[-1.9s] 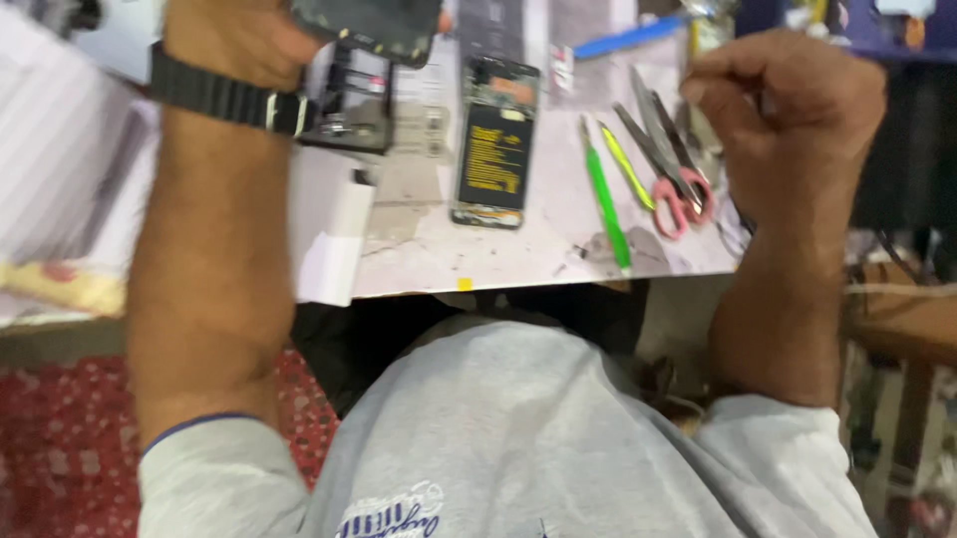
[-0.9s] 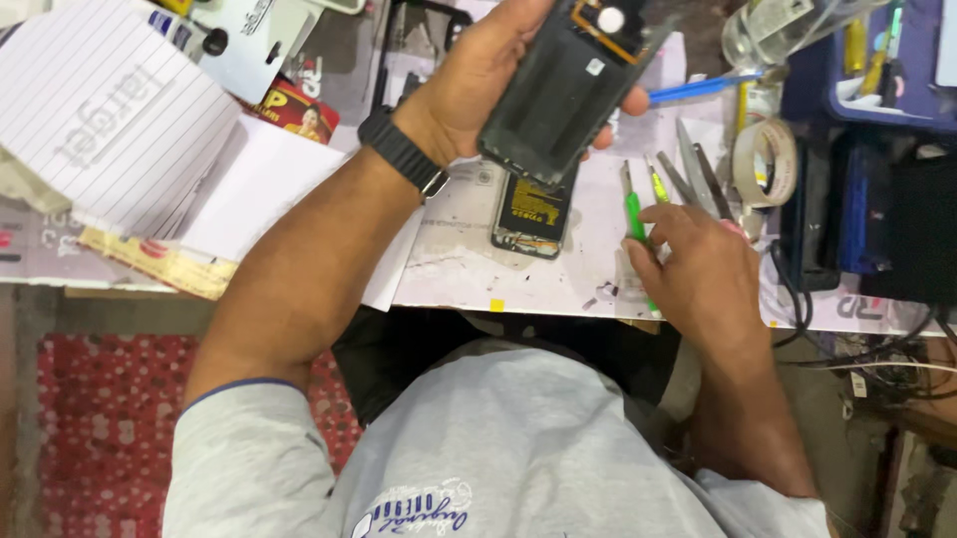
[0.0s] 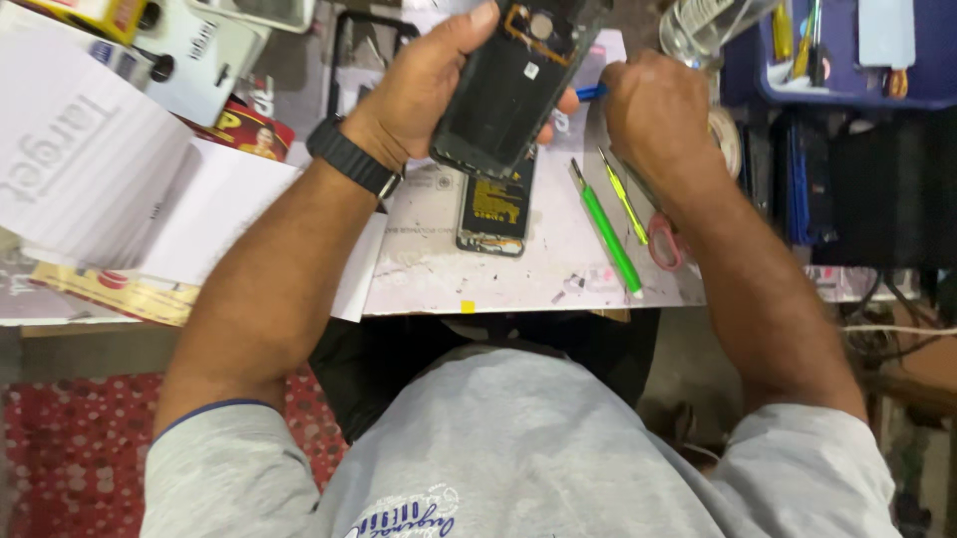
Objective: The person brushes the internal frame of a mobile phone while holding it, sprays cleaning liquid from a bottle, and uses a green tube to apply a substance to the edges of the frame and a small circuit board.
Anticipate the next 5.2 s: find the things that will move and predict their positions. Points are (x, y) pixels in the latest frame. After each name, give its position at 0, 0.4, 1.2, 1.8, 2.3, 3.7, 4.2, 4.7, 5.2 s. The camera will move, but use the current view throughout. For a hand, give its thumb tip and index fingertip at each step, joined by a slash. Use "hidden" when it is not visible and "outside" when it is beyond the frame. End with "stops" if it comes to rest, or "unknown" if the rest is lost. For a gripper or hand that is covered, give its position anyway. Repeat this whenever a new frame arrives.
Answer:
black phone back cover: (517, 78) (512, 64) (522, 67) (515, 76) (505, 75) (485, 95) (495, 92) (501, 111) (490, 112)
blue toothbrush: (601, 91) (709, 96) (583, 152) (581, 143) (561, 157) (615, 101) (633, 101) (609, 61) (597, 45)
left hand: (482, 3)/(562, 54) outside/(560, 41) outside/(571, 48) (487, 11)/(558, 61) (484, 18)/(558, 45) (493, 49)/(572, 24) (495, 44)/(575, 23) (508, 63)/(566, 80) outside/(564, 64)
right hand: (611, 84)/(607, 74) (712, 77)/(724, 84) (648, 156)/(640, 131) (575, 137)/(593, 108) (552, 128)/(582, 90) (642, 109)/(620, 92) (657, 107)/(644, 94) (625, 93)/(608, 67) (613, 76)/(593, 56)

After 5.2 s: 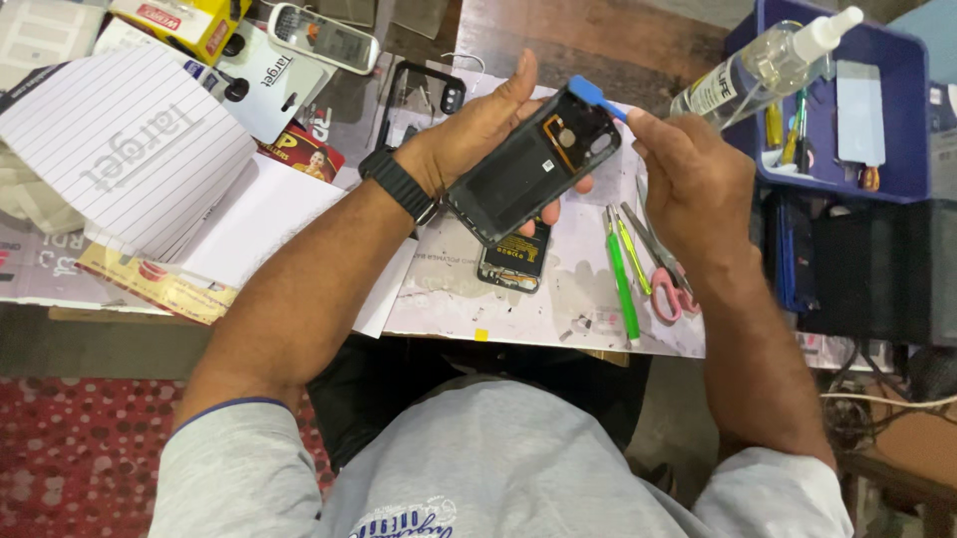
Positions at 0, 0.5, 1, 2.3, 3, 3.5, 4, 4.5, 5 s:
black phone back cover: (535, 164) (537, 147) (549, 139) (537, 134) (536, 135) (538, 126) (528, 123) (536, 136) (542, 126)
blue toothbrush: (631, 121) (554, 183) (518, 220) (581, 204) (587, 198) (521, 218) (625, 224) (607, 241) (655, 265)
left hand: (522, 53)/(599, 133) (546, 64)/(592, 132) (544, 75)/(587, 126) (539, 69)/(577, 116) (535, 64)/(578, 109) (530, 58)/(580, 107) (519, 53)/(573, 106) (525, 65)/(582, 119) (530, 58)/(599, 86)
right hand: (640, 147)/(626, 129) (593, 201)/(575, 181) (546, 237)/(534, 216) (600, 233)/(580, 217) (606, 213)/(593, 199) (550, 230)/(532, 210) (631, 238)/(629, 214) (603, 254)/(610, 237) (770, 131)/(853, 79)

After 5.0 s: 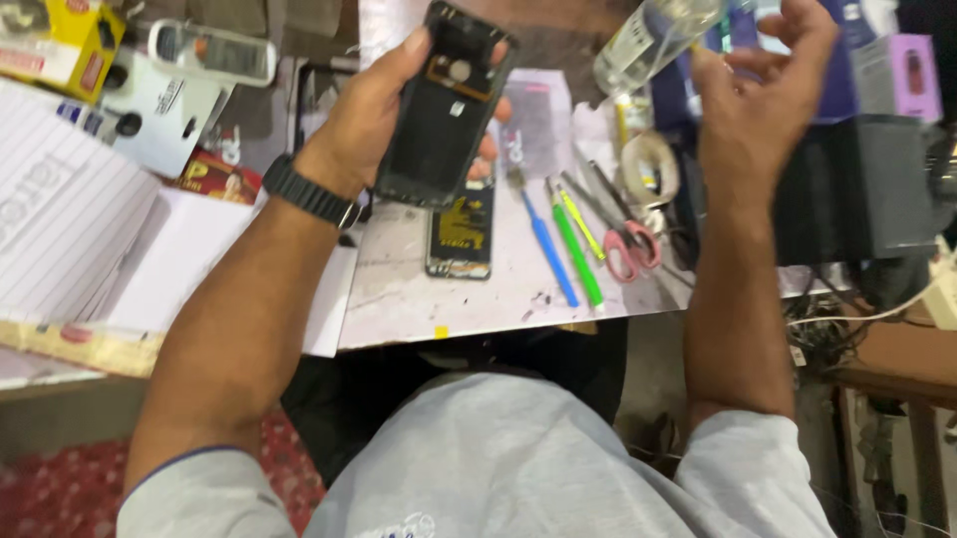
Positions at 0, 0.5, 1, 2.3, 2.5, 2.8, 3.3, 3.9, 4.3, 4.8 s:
black phone back cover: (446, 105) (446, 102) (451, 93) (436, 89) (438, 93) (447, 95) (441, 80) (447, 74) stops
clear spray bottle: (655, 42) (676, 31) hidden (651, 92) (635, 239) (621, 254) (586, 212) (519, 208) stops
left hand: (414, 31)/(499, 52) (419, 24)/(500, 50) (417, 13)/(500, 42) outside/(494, 31) (404, 5)/(496, 31) (417, 5)/(503, 37) outside/(492, 41) outside/(495, 28) outside/(495, 28) outside/(496, 21)
right hand: (687, 77)/(759, 10) (650, 15)/outside unknown

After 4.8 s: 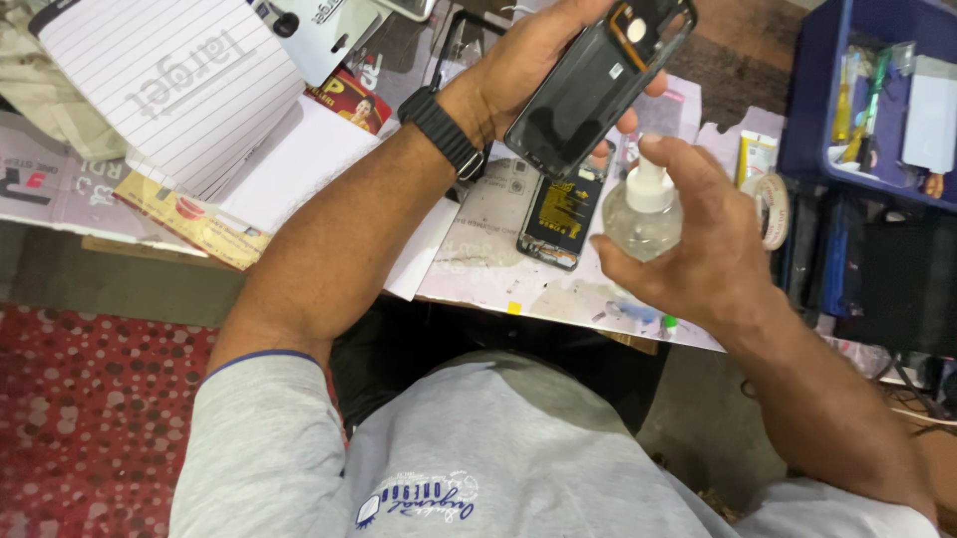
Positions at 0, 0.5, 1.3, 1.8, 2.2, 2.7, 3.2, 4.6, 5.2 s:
clear spray bottle: (643, 217) (712, 288) (694, 225) (717, 238) (730, 222) (739, 212) (638, 210) (679, 182) (781, 149)
right hand: (604, 244)/(654, 143) (697, 304)/(756, 139) (624, 218)/(704, 180) (621, 235)/(754, 245) (626, 211)/(743, 212) (630, 216)/(751, 178) (589, 226)/(622, 147) (614, 177)/(684, 88) (682, 117)/(777, 18)

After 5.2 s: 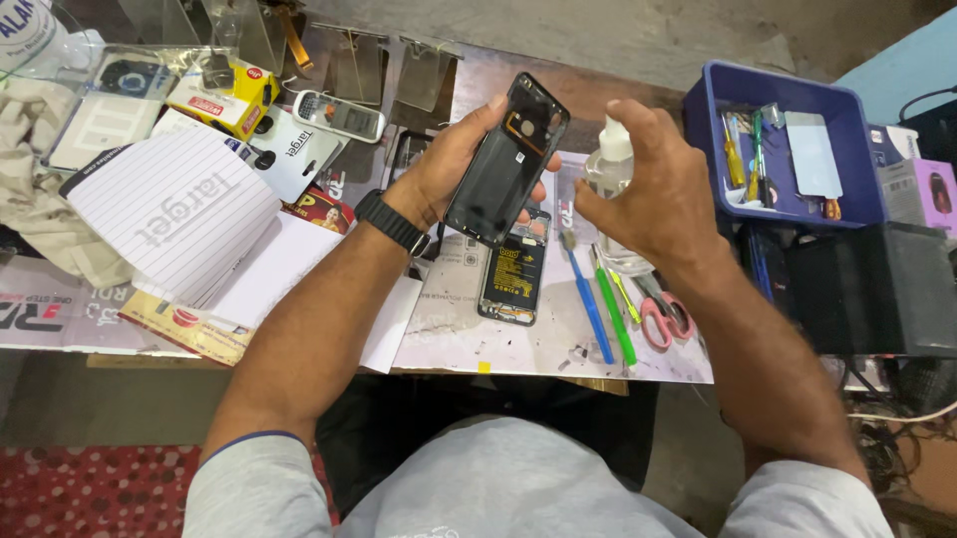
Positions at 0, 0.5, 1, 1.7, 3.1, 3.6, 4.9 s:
black phone back cover: (507, 160) (504, 153) (497, 173) (505, 149) (511, 136) (510, 135) (517, 141)
blue toothbrush: (588, 299) (588, 299) (588, 299) (556, 221) (498, 184) (488, 197) (518, 195)
clear spray bottle: (615, 194) (657, 121) (610, 118) stops
left hand: (494, 97)/(550, 126) (490, 94)/(545, 121) (495, 120)/(539, 150) (490, 107)/(547, 135) (476, 96)/(544, 114) (475, 94)/(543, 115) (482, 96)/(554, 123)
right hand: (577, 181)/(614, 105) (633, 104)/(709, 37) (647, 156)/(661, 145) (593, 257)/(590, 240) (536, 231)/(520, 206) (532, 240)/(516, 214) (561, 246)/(541, 223)

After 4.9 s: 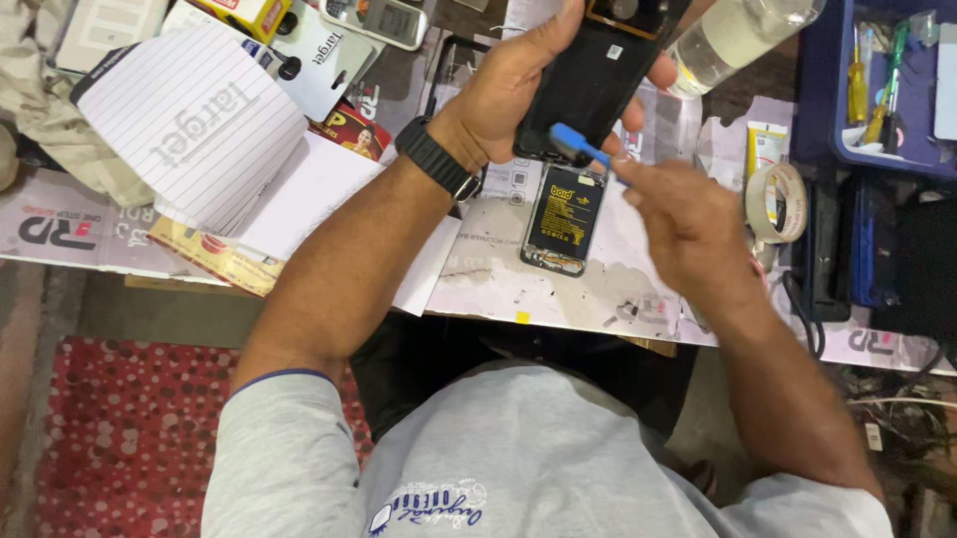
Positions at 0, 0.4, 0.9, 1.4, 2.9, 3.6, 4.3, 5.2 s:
black phone back cover: (598, 63) (595, 69) (589, 67) (588, 68) (579, 66) (580, 77) (585, 90) (578, 130)
blue toothbrush: (618, 167) (573, 198) (573, 231) (563, 229) (632, 169) (693, 108) (763, 93) (680, 87)
left hand: outside/(650, 40) (563, 0)/(648, 32) (558, 2)/(647, 20) (557, 3)/(646, 33) outside/(628, 45) (568, 6)/(628, 50) (584, 31)/(629, 81) (573, 21)/(642, 111)
right hand: (630, 199)/(611, 171) (603, 214)/(583, 184) (606, 236)/(576, 209) (593, 239)/(569, 203) (665, 201)/(622, 178) (723, 138)/(679, 122) (784, 121)/(762, 98) (704, 116)/(675, 83)

